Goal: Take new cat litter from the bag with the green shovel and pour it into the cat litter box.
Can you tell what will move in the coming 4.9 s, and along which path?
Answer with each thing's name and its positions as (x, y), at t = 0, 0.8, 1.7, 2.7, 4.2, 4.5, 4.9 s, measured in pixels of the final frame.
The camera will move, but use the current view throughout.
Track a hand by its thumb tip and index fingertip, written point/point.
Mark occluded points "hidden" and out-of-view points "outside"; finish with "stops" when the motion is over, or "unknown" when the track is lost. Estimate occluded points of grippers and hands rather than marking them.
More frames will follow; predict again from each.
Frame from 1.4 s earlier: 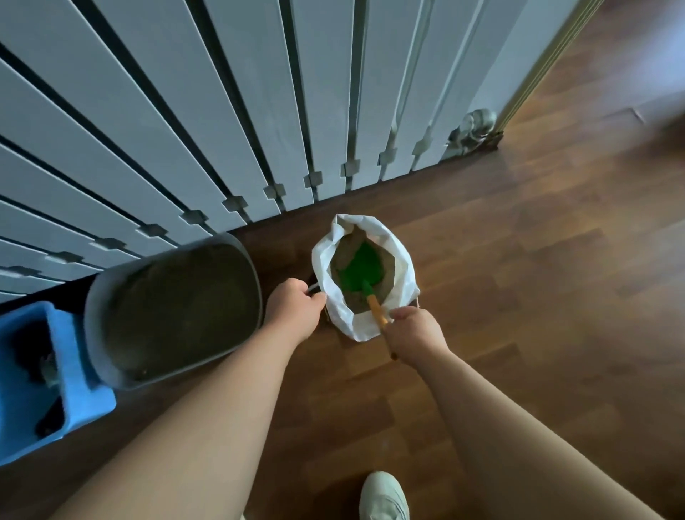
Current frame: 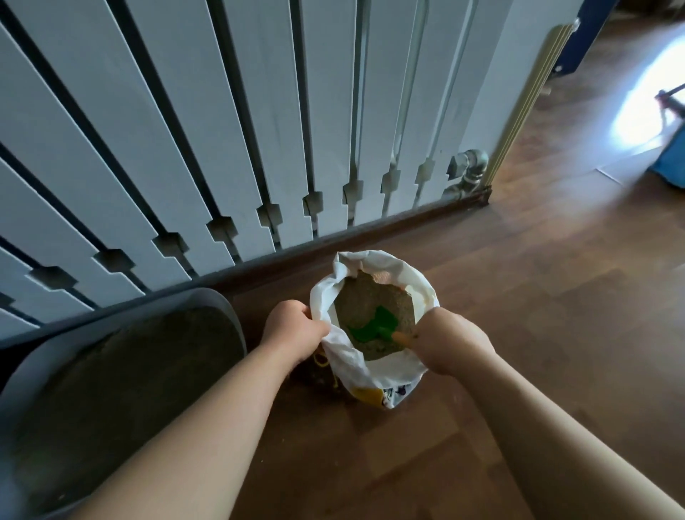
green shovel with wooden handle: (383, 328) (405, 348) (411, 330) (142, 387) (45, 391) (108, 366) (168, 365)
left hand: (324, 322)/(318, 321) (325, 325)/(326, 330) (327, 317)/(329, 322) (69, 474)/(56, 469) (81, 502)/(75, 494) (77, 498)/(80, 491) (128, 474)/(127, 490)
right hand: (413, 335)/(423, 348) (453, 384)/(443, 384) (478, 376)/(467, 367) (192, 379)/(202, 384) (116, 365)/(102, 356) (172, 349)/(160, 342) (230, 346)/(212, 339)

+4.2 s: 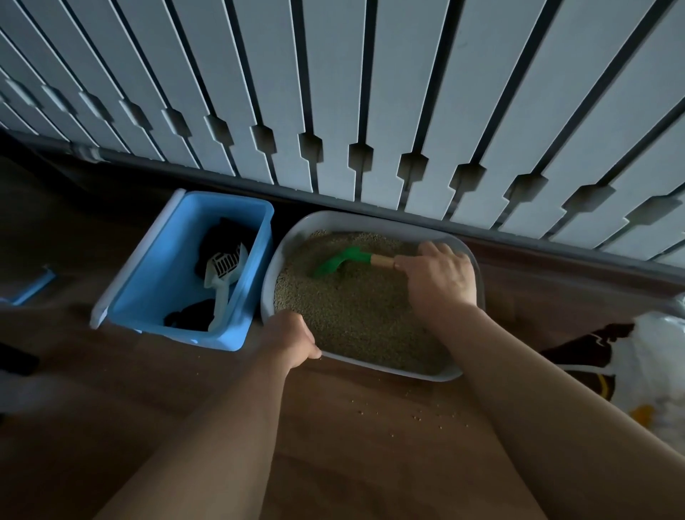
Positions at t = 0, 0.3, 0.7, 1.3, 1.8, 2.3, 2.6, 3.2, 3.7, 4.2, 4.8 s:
green shovel with wooden handle: (354, 256) (404, 266) (468, 301) outside outside outside outside outside outside outside (496, 318)
left hand: (319, 352)/(315, 342) (317, 346)/(317, 342) (357, 358)/(355, 370) (554, 317)/(543, 331) outside/(641, 371) (641, 369)/(626, 374) (642, 371)/(633, 377) (639, 362)/(622, 366) (660, 365)/(632, 370) (626, 331)/(594, 342) (367, 334)/(357, 347)
right hand: (409, 269)/(394, 254) (462, 286)/(445, 272) (541, 324)/(515, 303) outside outside outside outside outside outside outside (542, 339)/(553, 366)

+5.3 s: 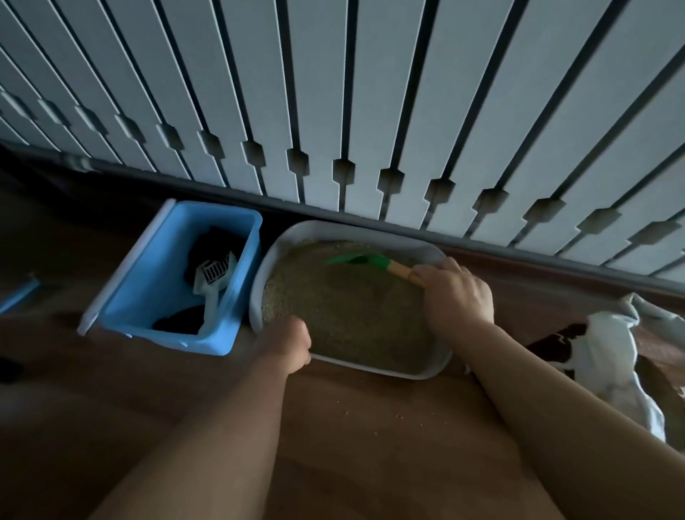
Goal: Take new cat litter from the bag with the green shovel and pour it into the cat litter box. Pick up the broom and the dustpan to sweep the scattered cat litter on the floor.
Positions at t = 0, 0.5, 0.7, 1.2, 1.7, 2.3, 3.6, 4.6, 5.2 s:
green shovel with wooden handle: (377, 262) (369, 253) (411, 270) (425, 297) (451, 326) (598, 320) (663, 403) (671, 405) (671, 405)
left hand: (305, 353)/(305, 347) (305, 353)/(303, 346) (305, 353)/(305, 350) (322, 357)/(321, 361) (334, 357)/(332, 359) (451, 304)/(443, 323) (597, 356)/(591, 371) (638, 188)/(619, 186) unknown
right hand: (428, 282)/(409, 266) (414, 275)/(406, 259) (451, 300)/(432, 273) (465, 316)/(461, 304) (530, 349)/(506, 330) outside outside outside unknown

